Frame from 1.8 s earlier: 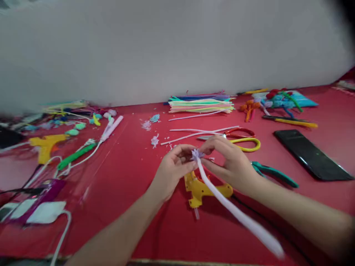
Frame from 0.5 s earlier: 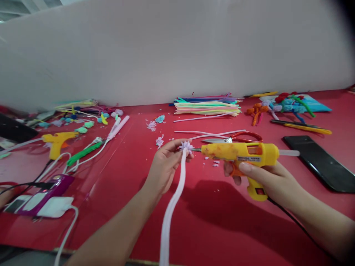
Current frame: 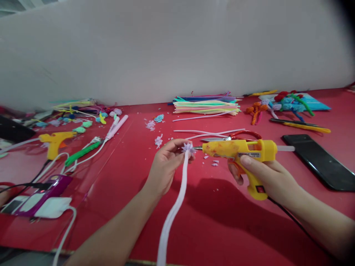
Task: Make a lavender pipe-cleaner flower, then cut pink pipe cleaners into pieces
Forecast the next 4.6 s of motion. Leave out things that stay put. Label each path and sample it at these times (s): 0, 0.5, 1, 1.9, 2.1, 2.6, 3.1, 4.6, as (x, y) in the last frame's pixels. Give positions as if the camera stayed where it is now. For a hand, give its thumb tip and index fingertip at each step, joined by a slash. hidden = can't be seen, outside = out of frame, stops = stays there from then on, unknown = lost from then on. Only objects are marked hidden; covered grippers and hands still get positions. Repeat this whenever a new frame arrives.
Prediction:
lavender pipe-cleaner flower with long stem: (187, 149) (187, 149) (187, 148) (177, 142) (179, 142) (188, 149) (196, 155) (202, 161)
yellow hot glue gun: (248, 151) (247, 151) (247, 151) (209, 188) (204, 194) stops
left hand: (190, 154)/(189, 143) (190, 154)/(189, 143) (190, 153)/(189, 144) (179, 145)/(179, 139) (180, 146)/(179, 140) (190, 153)/(190, 146) (197, 160)/(197, 150) (204, 166)/(205, 155)
right hand: (238, 159)/(234, 171) (237, 158)/(241, 178) (237, 158)/(245, 180) unknown

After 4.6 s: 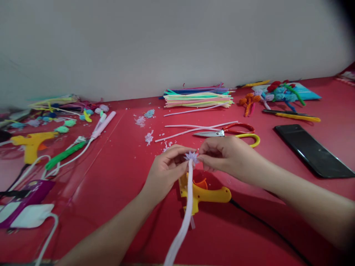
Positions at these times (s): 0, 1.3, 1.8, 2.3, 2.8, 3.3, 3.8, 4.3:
lavender pipe-cleaner flower with long stem: (191, 158) (193, 157) (192, 158) (190, 155) (190, 154) (190, 153) (181, 150) (182, 148)
left hand: (194, 163)/(195, 152) (195, 165)/(196, 153) (195, 164)/(196, 155) (190, 160)/(191, 150) (194, 163)/(193, 148) (192, 162)/(192, 148) (183, 155)/(180, 143) (182, 154)/(180, 141)
right hand: (201, 158)/(204, 163) (198, 159)/(200, 160) (198, 160)/(200, 160) (198, 154)/(198, 158) (197, 156)/(196, 158) (197, 156)/(196, 159) (199, 152)/(198, 158) (193, 165)/(196, 168)

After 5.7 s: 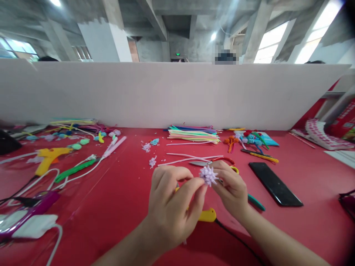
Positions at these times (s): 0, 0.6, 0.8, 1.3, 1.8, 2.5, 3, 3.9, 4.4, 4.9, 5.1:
lavender pipe-cleaner flower with long stem: (209, 175) (204, 174) (213, 167) (214, 169) (215, 173) (203, 175) (197, 166) (198, 170) (196, 171) (187, 163) (185, 164)
yellow hot glue gun: (205, 216) (205, 216) (205, 216) (205, 216) (205, 216) (205, 216) (205, 216) (205, 216) (205, 216) (184, 209) (184, 210)
left hand: (196, 188)/(204, 183) (190, 182)/(196, 178) (176, 167)/(179, 167) (179, 162)/(180, 157) (196, 177)/(201, 171) (198, 177)/(201, 171) (193, 174)/(196, 159) (196, 175)/(197, 164) (198, 176)/(196, 164) (187, 167)/(188, 157) (185, 168)/(187, 158)
right hand: (210, 180)/(207, 180) (211, 177)/(206, 176) (214, 173)/(212, 173) (218, 171)/(216, 171) (208, 177)/(204, 175) (206, 178)/(203, 179) (203, 179)/(201, 185) (202, 176)/(198, 186) (203, 176)/(198, 188) (194, 220)/(190, 207) (197, 221)/(191, 213)

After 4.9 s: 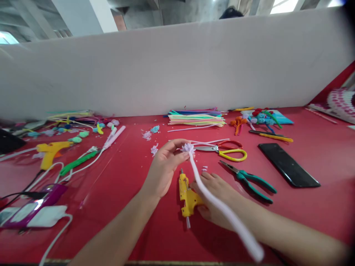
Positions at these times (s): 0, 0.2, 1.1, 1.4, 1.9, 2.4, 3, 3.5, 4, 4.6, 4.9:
lavender pipe-cleaner flower with long stem: (189, 149) (186, 150) (182, 158) (182, 158) (182, 158) (182, 158) (182, 158) (175, 155) (181, 160) (188, 166) (191, 168)
yellow hot glue gun: (188, 197) (188, 197) (228, 166) (228, 164) (228, 164) (228, 164) (228, 164) (218, 172) (190, 200) stops
small lavender pipe-cleaner petal: (205, 167) (205, 167) (205, 167) (205, 167) (205, 167) (205, 167) (205, 167) (205, 167) (205, 167) (199, 156) (200, 165)
left hand: (188, 153)/(189, 142) (186, 154)/(188, 144) (181, 161)/(184, 153) (182, 162)/(184, 154) (182, 162)/(184, 154) (182, 162)/(184, 154) (182, 162)/(184, 154) (175, 158)/(176, 149) (181, 162)/(183, 155) (187, 168)/(190, 161) (191, 169)/(193, 163)
right hand: (200, 205)/(195, 193) (203, 206)/(196, 198) (218, 173)/(218, 183) (219, 170)/(221, 184) (218, 171)/(225, 187) (219, 170)/(228, 190) (219, 170)/(228, 189) (211, 182)/(211, 178) (206, 173)/(204, 172) (206, 163)/(201, 162) (204, 165)/(202, 166)

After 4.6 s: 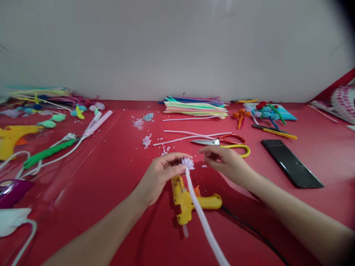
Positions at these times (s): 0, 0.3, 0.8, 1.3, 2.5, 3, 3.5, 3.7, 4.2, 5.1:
lavender pipe-cleaner flower with long stem: (187, 164) (191, 167) (195, 169) (195, 168) (196, 169) (196, 169) (196, 169) (196, 169) (196, 169) (199, 170)
small lavender pipe-cleaner petal: (200, 151) (204, 165) (200, 171) hidden hidden hidden hidden hidden hidden hidden
left hand: (187, 167)/(190, 158) (191, 169)/(194, 160) (196, 173)/(198, 164) (198, 173)/(198, 162) (197, 175)/(199, 163) (198, 175)/(199, 164) (198, 175)/(200, 164) (198, 175)/(200, 165) (198, 175)/(199, 164) (197, 180)/(199, 165)
right hand: (207, 160)/(201, 159) (209, 165)/(206, 166) (204, 171)/(204, 173) (205, 170)/(206, 173) (208, 170)/(209, 174) (207, 171)/(207, 174) (206, 170)/(208, 174) (205, 171)/(207, 175) (206, 171)/(207, 172) (210, 166)/(202, 168)

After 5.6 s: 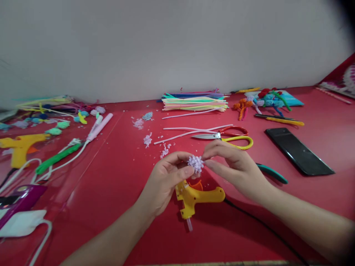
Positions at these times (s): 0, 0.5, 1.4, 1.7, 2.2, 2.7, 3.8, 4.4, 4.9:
lavender pipe-cleaner flower with long stem: (195, 165) (196, 163) (193, 160) (194, 160) (194, 161) (189, 159) (184, 156) (192, 161) (194, 156)
left hand: (195, 169)/(194, 160) (196, 169)/(194, 159) (186, 159)/(194, 154) (187, 158)/(193, 153) (194, 164)/(195, 155) (190, 158)/(190, 151) (185, 156)/(184, 151) (193, 163)/(192, 156) (185, 156)/(190, 151)
right hand: (208, 161)/(202, 162) (207, 161)/(205, 164) (206, 161)/(202, 167) (202, 171)/(205, 181) (195, 177)/(203, 189) (204, 160)/(204, 162) (207, 160)/(211, 165) (195, 179)/(200, 189) (201, 173)/(207, 181)

